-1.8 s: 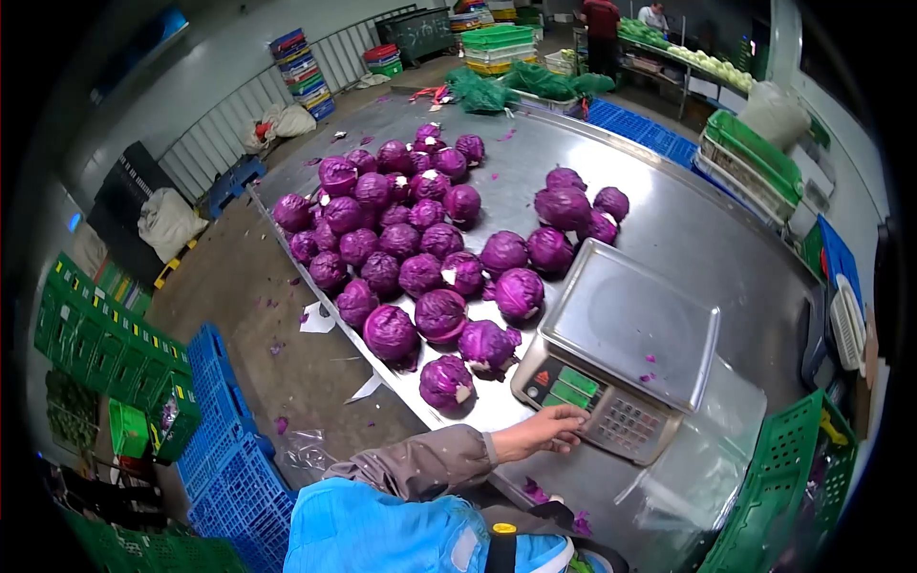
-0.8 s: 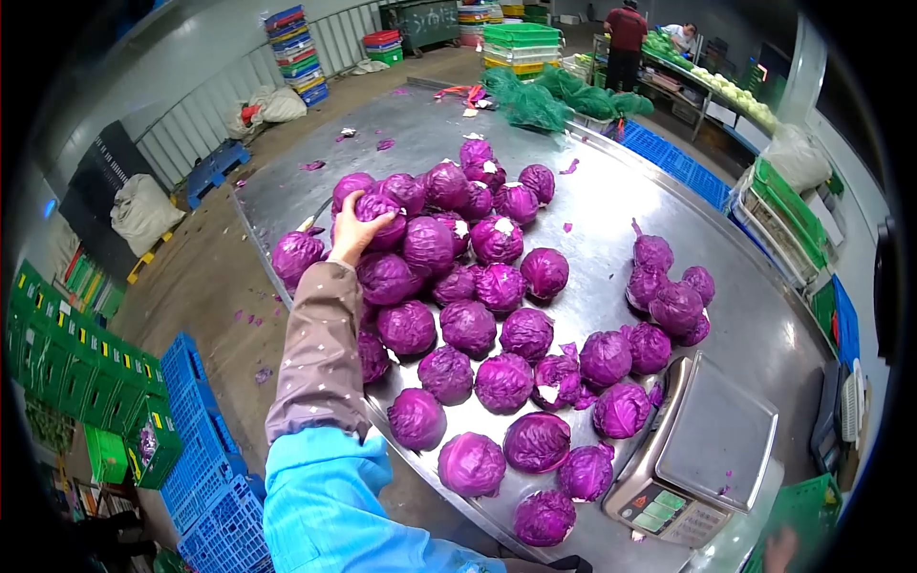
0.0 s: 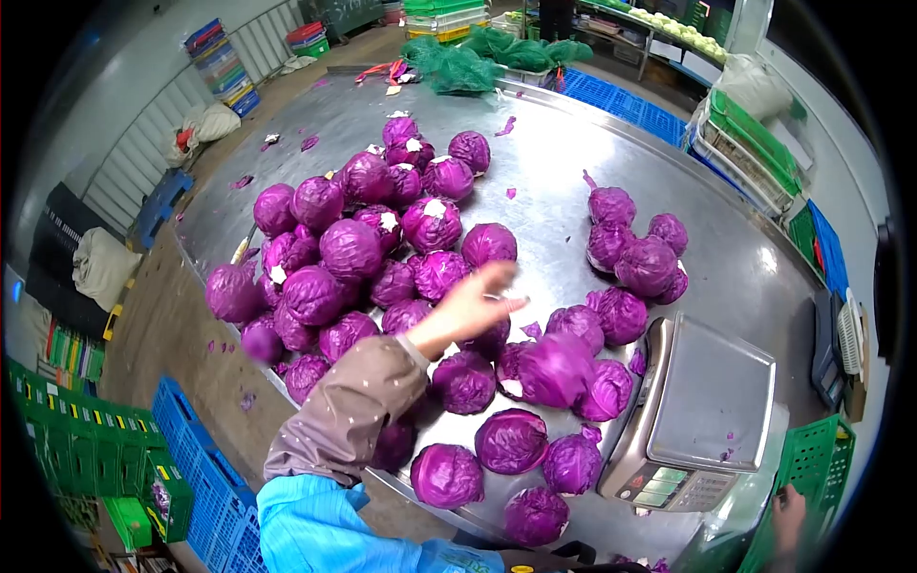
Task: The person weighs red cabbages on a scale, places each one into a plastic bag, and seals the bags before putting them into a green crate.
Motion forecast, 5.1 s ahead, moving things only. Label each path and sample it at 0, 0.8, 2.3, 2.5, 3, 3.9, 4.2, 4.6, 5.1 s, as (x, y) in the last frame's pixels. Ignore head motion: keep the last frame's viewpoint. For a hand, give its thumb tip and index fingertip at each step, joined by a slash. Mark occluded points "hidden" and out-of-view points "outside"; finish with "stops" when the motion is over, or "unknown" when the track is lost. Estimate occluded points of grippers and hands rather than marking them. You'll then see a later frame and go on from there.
red cabbage: (556, 368) (568, 406) stops
red cabbage with white stem: (431, 225) (442, 209) (702, 385) (702, 385) (702, 385) (723, 386) (768, 455) (759, 558) outside
red cabbage with ridged leaves: (449, 179) (449, 179) (472, 178) (476, 172) (467, 171) (655, 335) (709, 395) (731, 410) (731, 410)
left hand: (528, 305)/(518, 270) (457, 222)/(425, 181) (488, 181)/(469, 149) (487, 182)/(468, 152) (459, 148)/(456, 156) (675, 321)/(642, 283) (723, 401)/(716, 353) (752, 503)/(766, 496) (735, 498)/(740, 493)
right hand: (777, 503)/(783, 498) (766, 508)/(772, 501) (743, 443)/(739, 442) (740, 452)/(738, 451) (734, 442)/(746, 419) (731, 396)/(742, 363) (787, 471)/(774, 440) (769, 569)/(767, 543) outside

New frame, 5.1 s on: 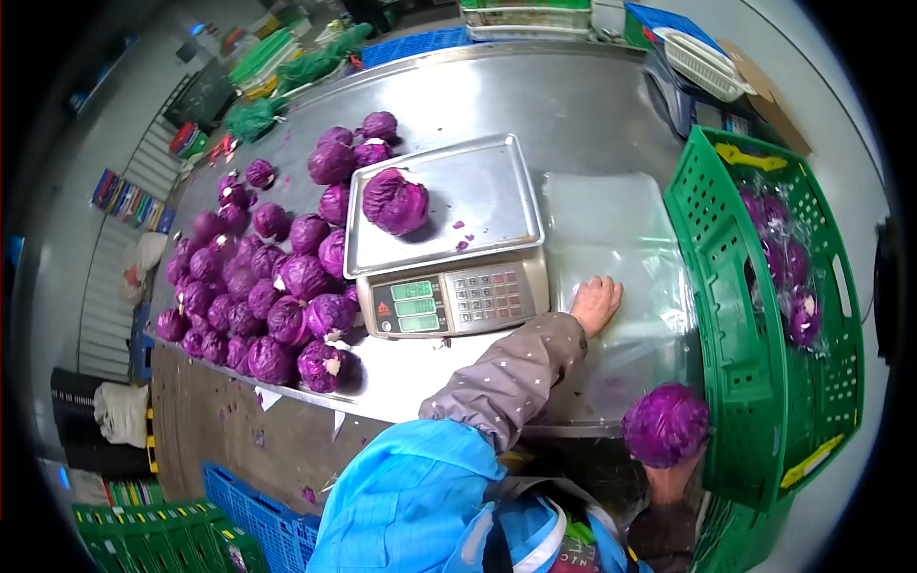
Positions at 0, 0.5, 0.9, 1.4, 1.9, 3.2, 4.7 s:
red cabbage with white stem: (665, 425) (649, 377) (605, 394) (568, 350) (559, 342) (508, 364) (519, 348)
clear plastic bag: (616, 294) (612, 283) (599, 339) (594, 362) (580, 347) (518, 407) (493, 376)
left hand: (605, 297)/(608, 288) (629, 319)/(629, 319) (612, 420)/(631, 410) (575, 322)/(580, 315) (595, 298)/(601, 292) (454, 446)/(473, 460) (444, 392)/(448, 344)
right hand: (710, 435)/(687, 405) (698, 395)/(676, 362) (654, 391)/(630, 378) (641, 379)/(664, 368) (564, 386)/(609, 364) (479, 447)/(483, 428) (612, 519)/(625, 507)

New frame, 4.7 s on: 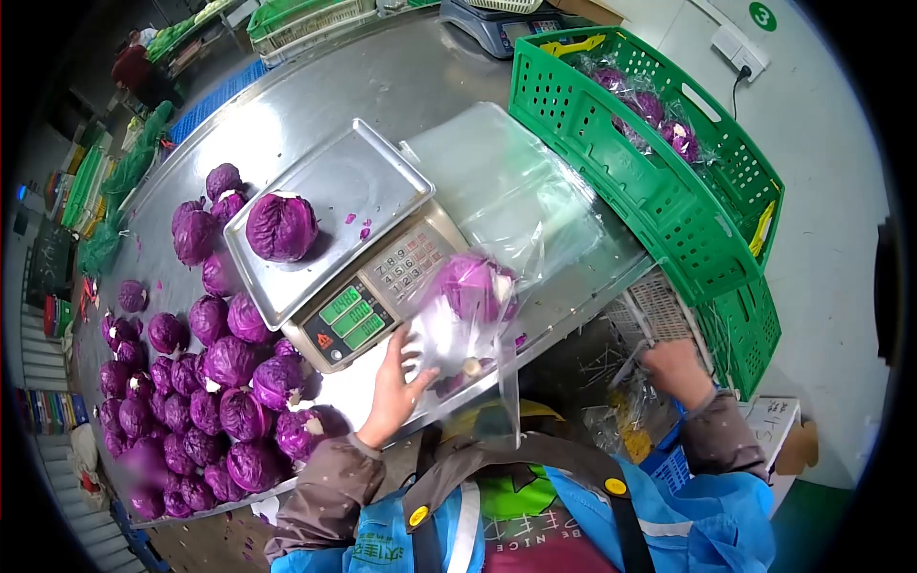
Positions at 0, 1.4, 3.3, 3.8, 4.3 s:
red cabbage with white stem: (471, 289) (466, 320) hidden hidden hidden
left hand: (434, 371)/(407, 327) (411, 339)/(384, 319) unknown
right hand: (647, 372)/(649, 356) (502, 277)/(510, 257) unknown

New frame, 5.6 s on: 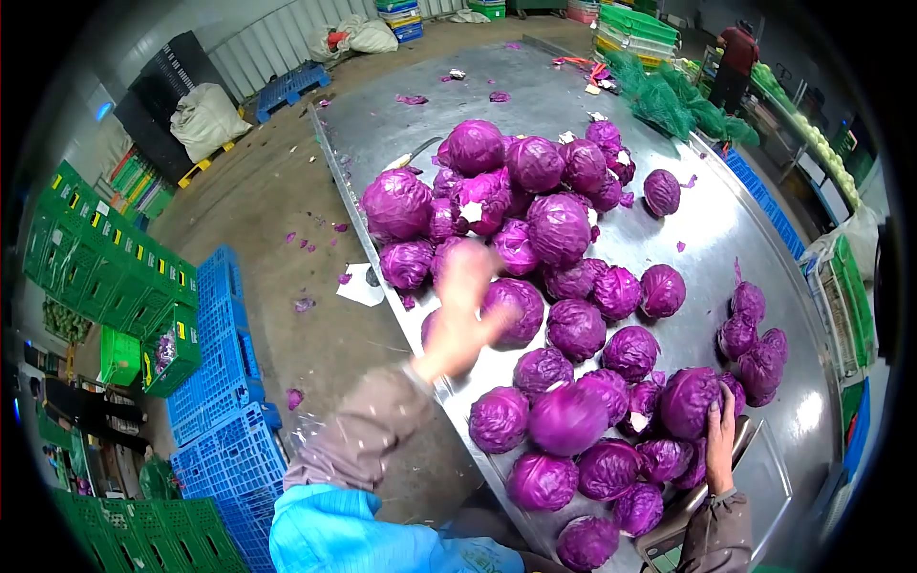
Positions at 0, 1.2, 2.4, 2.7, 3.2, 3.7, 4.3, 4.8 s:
large red cabbage: (397, 205) (631, 410) outside (753, 559) (754, 563) (756, 557) outside outside
left hand: (508, 309)/(493, 257) (606, 399)/(621, 382) outside outside outside outside outside outside
right hand: (713, 403)/(720, 382) (663, 493)/(720, 438) unknown

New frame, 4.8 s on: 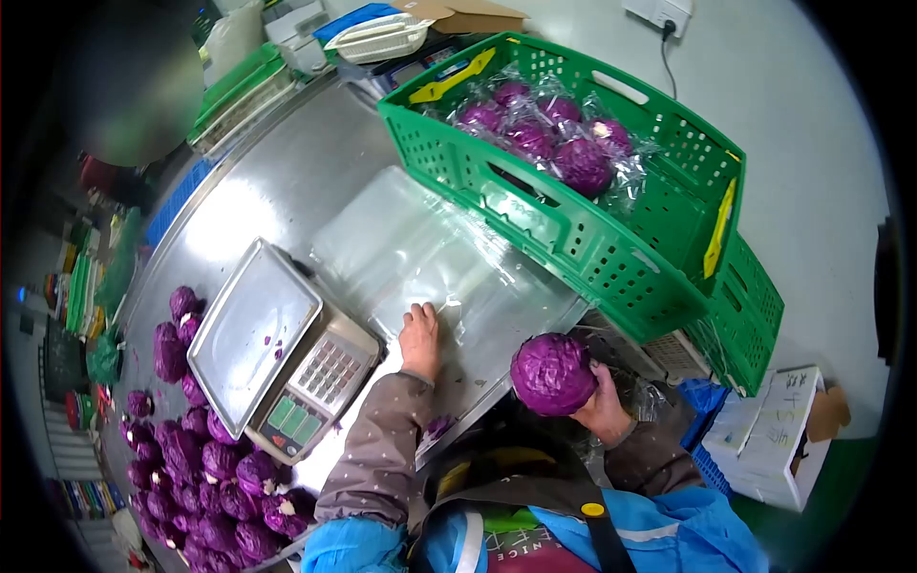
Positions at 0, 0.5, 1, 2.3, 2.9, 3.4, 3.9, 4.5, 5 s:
large red cabbage: (553, 374) (485, 387) (458, 367) (396, 377) (384, 395) (360, 407) (362, 409) (378, 398) (413, 411)
clear plastic bag: (451, 286) (460, 301) (427, 330) (403, 387) (414, 421) (398, 426) (389, 434) (401, 432) (419, 404)
left hand: (427, 335)/(425, 315) (444, 338)/(440, 333) (405, 342)/(409, 335) (318, 316)/(321, 307) (386, 472)/(415, 475) (370, 465)/(411, 469) (355, 460)/(400, 458) (389, 451)/(353, 409) (357, 426)/(373, 433)
right hand: (591, 361)/(562, 357) (532, 361)/(493, 352) (473, 359)/(478, 325) (465, 343)/(473, 362) (452, 413)/(475, 417) (392, 509)/(384, 490) (543, 465)/(540, 451) (441, 394)/(440, 389) (450, 359)/(461, 337)

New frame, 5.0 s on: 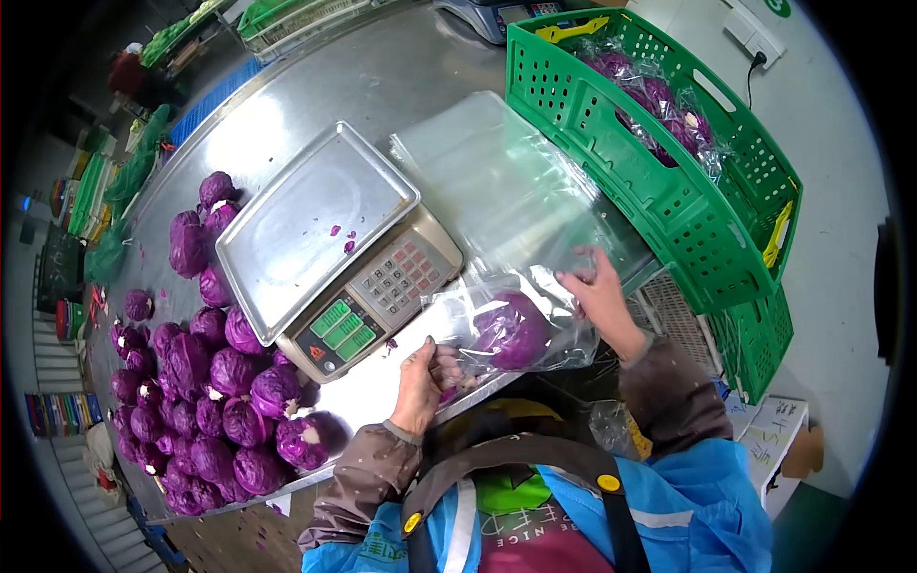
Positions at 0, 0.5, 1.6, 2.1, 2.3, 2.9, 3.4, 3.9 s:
large red cabbage: (510, 329) (507, 332) (692, 137) hidden hidden hidden hidden hidden
red cabbage: hidden hidden hidden (147, 418) (147, 418) (147, 418) (136, 431) (154, 457)
clear plastic bag: (513, 324) (507, 329) (696, 137) hidden hidden hidden hidden hidden
left hand: (430, 342)/(446, 353) (501, 327)/(495, 293) (479, 290)/(485, 280) unknown
right hand: (561, 280)/(570, 261) (540, 308)/(540, 276) (690, 156)/(682, 146) unknown

